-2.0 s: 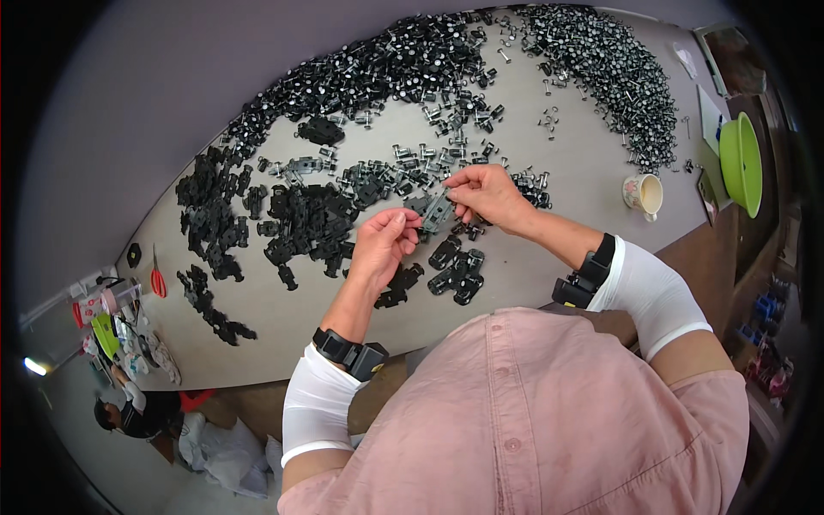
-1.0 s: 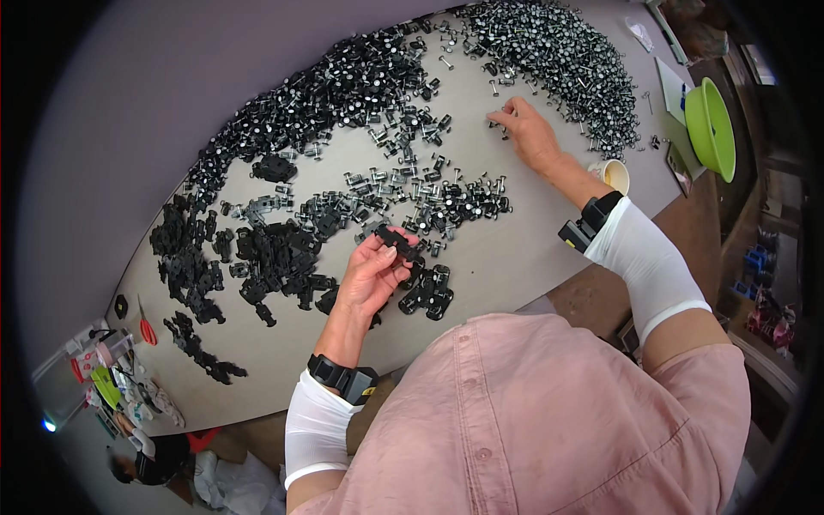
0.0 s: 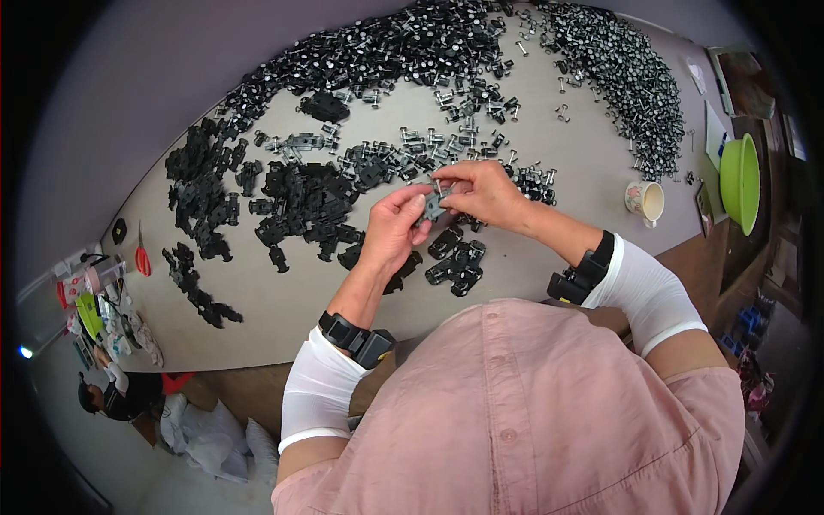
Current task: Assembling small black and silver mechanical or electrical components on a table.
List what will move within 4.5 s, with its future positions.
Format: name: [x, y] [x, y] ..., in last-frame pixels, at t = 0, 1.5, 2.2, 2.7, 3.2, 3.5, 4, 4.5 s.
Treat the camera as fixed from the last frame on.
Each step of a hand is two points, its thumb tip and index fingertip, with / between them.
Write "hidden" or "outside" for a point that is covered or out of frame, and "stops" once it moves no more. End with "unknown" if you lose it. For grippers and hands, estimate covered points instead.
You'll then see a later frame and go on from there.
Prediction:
black toy car chassis: [433, 206] [428, 213] [430, 210] [423, 197] [422, 203] [426, 198] [423, 188] [419, 188]
small axle with wheels: [438, 188] [434, 208] hidden hidden [439, 209] [444, 200] hidden hidden
toy motor with wheels: hidden hidden hidden hidden [496, 143] [521, 149] [438, 182] [435, 185]
left hand: [422, 200]/[428, 189] [425, 209]/[430, 212] [426, 211]/[431, 215] [423, 199]/[425, 184] [418, 202]/[419, 176] stops
right hand: [445, 200]/[435, 178] [449, 213]/[427, 194] [442, 221]/[423, 179] [440, 210]/[434, 180] [505, 145]/[496, 136] [530, 145]/[525, 137] [445, 185]/[436, 174] [446, 185]/[444, 174]

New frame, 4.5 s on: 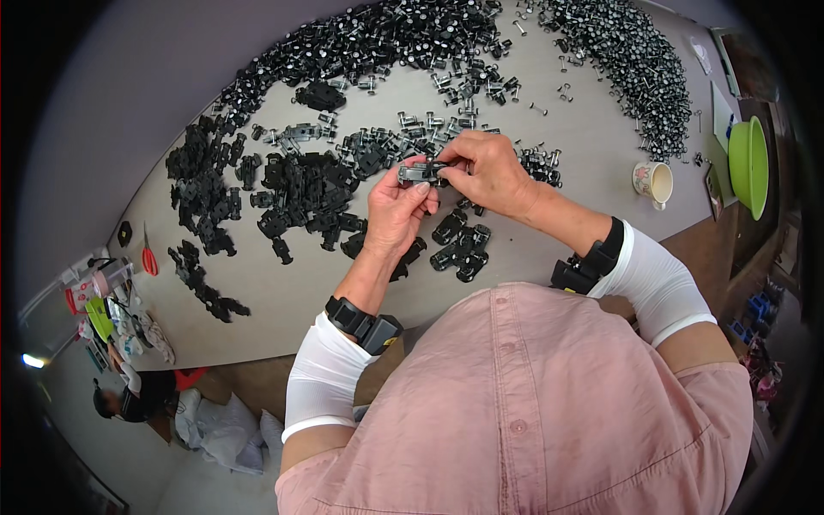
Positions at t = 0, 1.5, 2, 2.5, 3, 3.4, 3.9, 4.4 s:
black toy car chassis: [420, 173] [426, 170] [428, 135] [420, 126] [425, 133] [431, 145] [433, 141] [436, 157]
toy motor with wheels: [435, 169] [431, 163] [436, 151] [431, 147] [433, 148] [442, 158] [438, 152] [419, 168]
left hand: [428, 184]/[425, 158] [426, 163]/[434, 161] [444, 168]/[446, 147] [437, 166]/[422, 130] [441, 167]/[434, 137] [447, 175]/[437, 141] [450, 172]/[439, 138] [427, 165]/[434, 169]
right hand: [447, 169]/[445, 158] [445, 166]/[439, 151] [449, 161]/[444, 150] [445, 152]/[449, 146] [449, 162]/[449, 154] [458, 163]/[458, 152] [456, 163]/[459, 155] [502, 124]/[496, 105]

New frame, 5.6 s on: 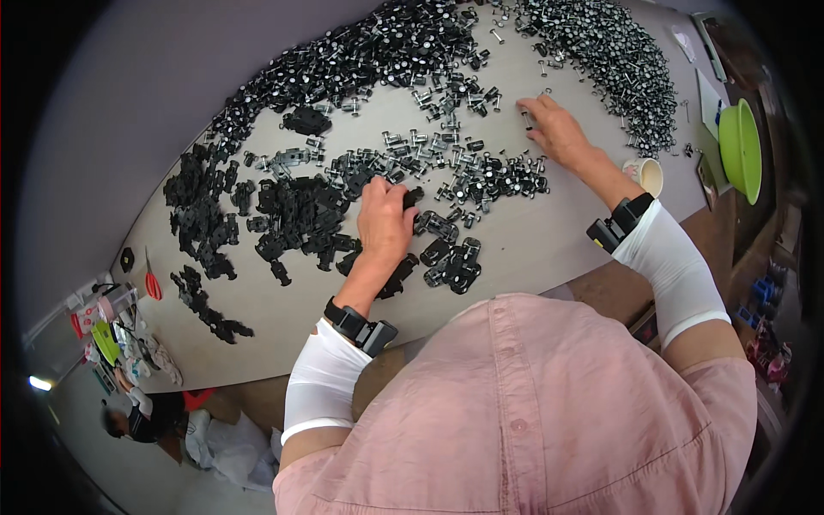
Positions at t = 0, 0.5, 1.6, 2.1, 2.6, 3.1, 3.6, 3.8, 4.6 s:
black toy car chassis: [408, 198] [388, 198] [423, 201] [408, 190] [405, 194] [395, 190] [425, 218] [411, 199] [412, 189]
toy motor with wheels: hidden hidden [439, 187] [425, 182] [422, 193] [424, 188] [431, 199] [418, 183] [409, 186]
left hand: [411, 211]/[403, 193] [389, 198]/[393, 194] [421, 211]/[417, 186] [407, 194]/[400, 178] [408, 193]/[399, 175] [395, 196]/[390, 176] [418, 213]/[426, 190] [416, 209]/[410, 175] [419, 201]/[422, 179]
right hand: [532, 129]/[523, 111] [450, 193]/[450, 183] [447, 185]/[437, 178] [431, 181]/[419, 175] [426, 191]/[413, 188] [433, 184]/[420, 181] [438, 192]/[423, 195] [430, 184]/[422, 174] [420, 196]/[425, 188]

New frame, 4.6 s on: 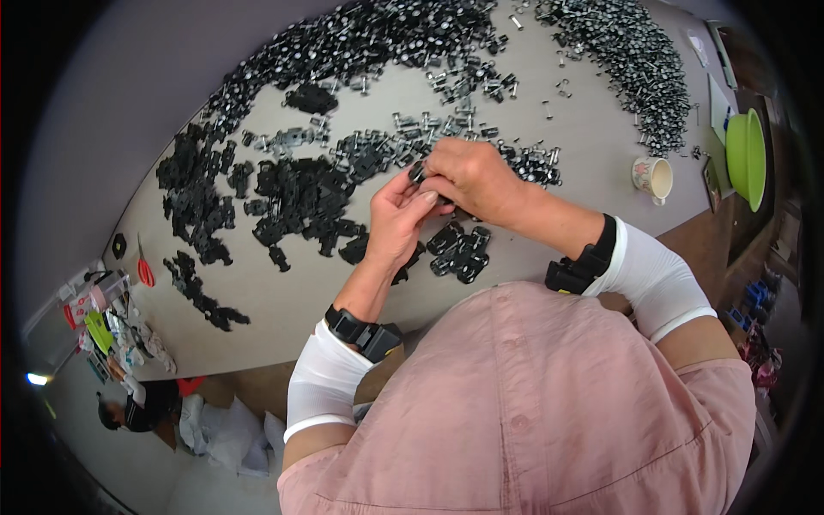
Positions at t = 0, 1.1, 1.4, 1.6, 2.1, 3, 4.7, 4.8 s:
black toy car chassis: [422, 175] [420, 180] [431, 177] [433, 176] [436, 182] [473, 214] [498, 226] [498, 226]
toy motor with wheels: [420, 171] [401, 180] hidden hidden hidden hidden hidden hidden
small axle with wheels: [546, 109] [533, 114] [445, 167] [442, 169] [446, 178] hidden hidden hidden
left hand: [430, 188]/[433, 165] [405, 174]/[402, 175] [419, 170]/[414, 177] [420, 170]/[414, 177] [425, 176]/[426, 174] [427, 216]/[430, 198] [425, 188]/[433, 182] [424, 189]/[432, 183]
right hand: [431, 182]/[437, 174] [532, 121]/[530, 101] [458, 183]/[443, 160] [459, 181]/[443, 160] [453, 191]/[436, 160] [472, 208]/[462, 195] [457, 188]/[440, 168] [457, 190]/[439, 169]

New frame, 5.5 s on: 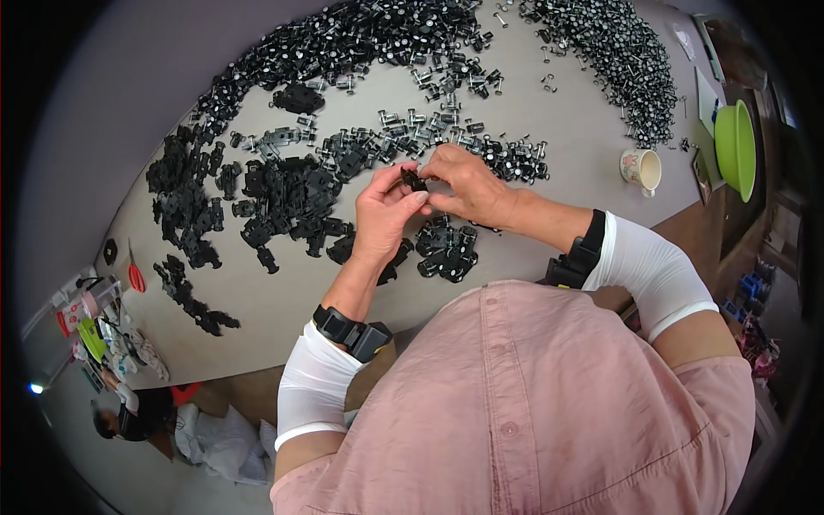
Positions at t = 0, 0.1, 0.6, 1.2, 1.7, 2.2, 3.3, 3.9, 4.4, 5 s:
black toy car chassis: [413, 180] [412, 183] [403, 194] [408, 171] [401, 166] [402, 165] hidden [420, 208] stops
black toy car chassis: hidden hidden hidden hidden hidden hidden hidden [350, 176] [362, 184] [394, 169]
toy motor with wheels: hidden hidden [433, 126] [414, 153] [407, 161] [406, 163] hidden hidden hidden hidden
toy motor with wheels: hidden hidden hidden hidden hidden hidden hidden [441, 130] [422, 142] [413, 152]
left hand: [421, 191]/[415, 166] [417, 191]/[413, 169] [406, 197]/[407, 180] [411, 177]/[408, 153] [417, 175]/[402, 139] [421, 171]/[414, 142] [397, 199]/[388, 184] [353, 177]/[348, 161] [358, 188]/[354, 171] [391, 191]/[384, 163]
right hand: [432, 200]/[425, 178] [433, 197]/[425, 177] [445, 126]/[435, 119] [425, 152]/[419, 149] [420, 163]/[414, 150] [420, 168]/[415, 156] [443, 145]/[432, 130] [450, 136]/[449, 132] [430, 144]/[423, 135] [419, 155]/[410, 147]

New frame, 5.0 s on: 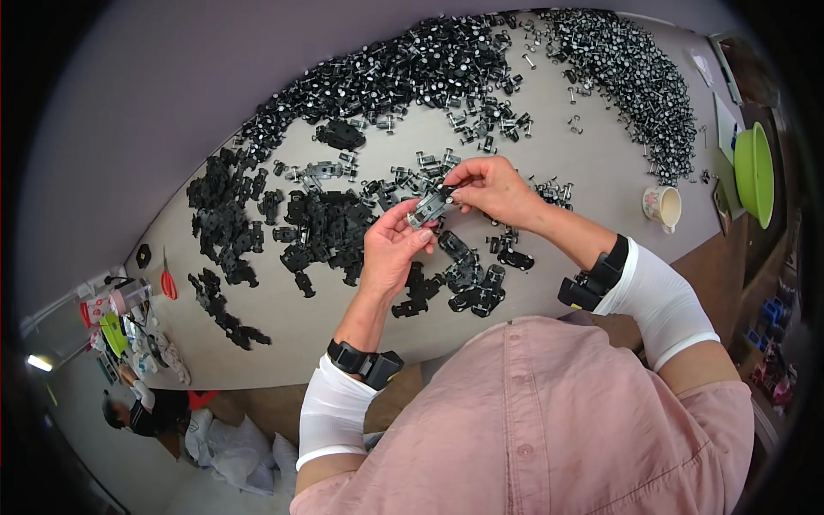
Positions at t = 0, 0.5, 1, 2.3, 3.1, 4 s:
toy motor with wheels: [448, 193] [449, 186] [447, 215] [438, 204] [434, 215] hidden
left hand: [427, 229]/[421, 202] [412, 218]/[412, 192] [419, 220]/[415, 191] [423, 222]/[418, 196] [453, 230]/[441, 191] [442, 224]/[451, 208]
right hand: [453, 196]/[445, 188] [458, 189]/[449, 180] [454, 216]/[446, 209] [448, 204]/[442, 194] [448, 227]/[451, 224] [448, 231]/[445, 220]

